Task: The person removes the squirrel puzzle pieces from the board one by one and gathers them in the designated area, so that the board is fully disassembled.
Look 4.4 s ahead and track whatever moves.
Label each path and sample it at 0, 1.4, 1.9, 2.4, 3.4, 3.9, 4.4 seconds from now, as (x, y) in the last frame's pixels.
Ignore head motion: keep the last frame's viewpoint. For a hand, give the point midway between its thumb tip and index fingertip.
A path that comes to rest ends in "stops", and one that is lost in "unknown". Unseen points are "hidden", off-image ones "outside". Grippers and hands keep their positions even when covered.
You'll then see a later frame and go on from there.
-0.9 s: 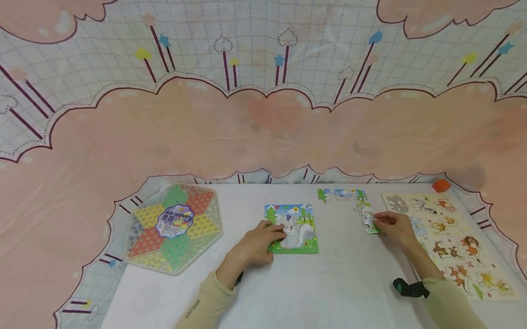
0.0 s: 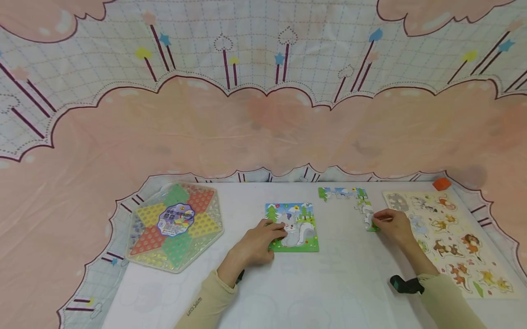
right hand: (368, 219) (361, 214) (363, 220) (363, 219) (334, 215) (309, 219) (288, 225)

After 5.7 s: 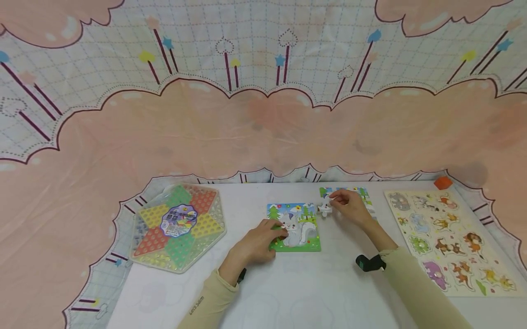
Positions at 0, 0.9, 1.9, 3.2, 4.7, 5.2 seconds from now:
squirrel face puzzle piece: (325, 207) (346, 207) stops
right hand: (325, 201) (346, 203) (336, 206) (339, 208) (340, 206) (326, 207)

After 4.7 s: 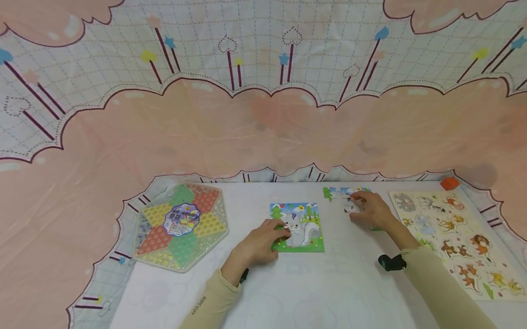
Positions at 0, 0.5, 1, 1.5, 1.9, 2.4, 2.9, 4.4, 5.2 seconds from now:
gray squirrel body puzzle piece: (296, 239) (296, 239) (296, 239) (296, 239) (296, 239) (297, 238) (317, 228) (353, 221) (354, 222)
right hand: (344, 206) (330, 208) (305, 226) (294, 239) (293, 241) (296, 236) (316, 222) (352, 217) (350, 223)

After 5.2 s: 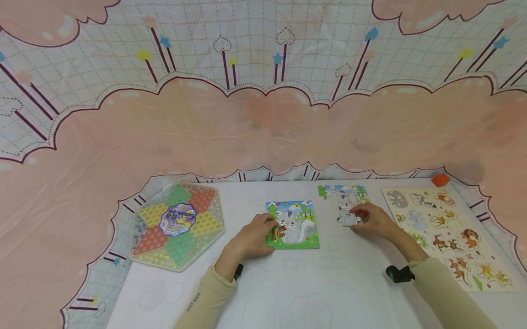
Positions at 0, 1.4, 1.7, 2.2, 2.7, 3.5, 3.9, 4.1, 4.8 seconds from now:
right hand: (344, 220) (334, 216) (318, 217) (286, 222) (275, 224) (278, 219) stops

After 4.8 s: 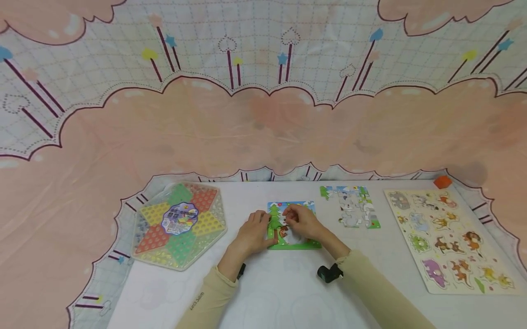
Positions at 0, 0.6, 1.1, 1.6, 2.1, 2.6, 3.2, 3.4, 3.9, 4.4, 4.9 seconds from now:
green tree foliage puzzle piece: (278, 220) (280, 217) (289, 210) (321, 202) (330, 203) stops
right hand: (280, 218) (282, 214) (293, 205) (321, 198) (329, 201) (327, 205) stops

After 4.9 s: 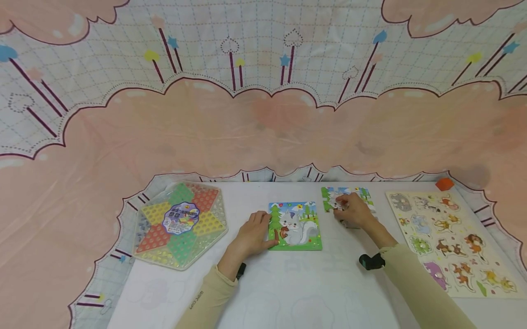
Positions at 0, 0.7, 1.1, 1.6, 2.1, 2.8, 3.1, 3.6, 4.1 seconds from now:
tree trunk corner puzzle piece: (279, 237) (279, 237) (278, 237) (278, 236) (278, 233) (320, 215) (333, 215) (333, 220) (332, 221)
right hand: (330, 206) (294, 222) (278, 236) (275, 236) (278, 225) (316, 206) (328, 206) (329, 211) (326, 214)

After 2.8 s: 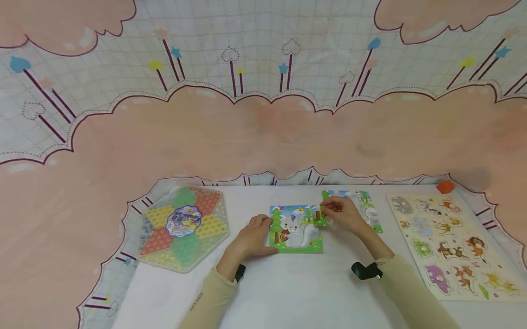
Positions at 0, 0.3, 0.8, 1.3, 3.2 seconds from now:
tree trunk corner puzzle piece: (320, 218) (333, 217) (334, 222) stops
right hand: (317, 209) (328, 209) (329, 214) (327, 217) (328, 212)

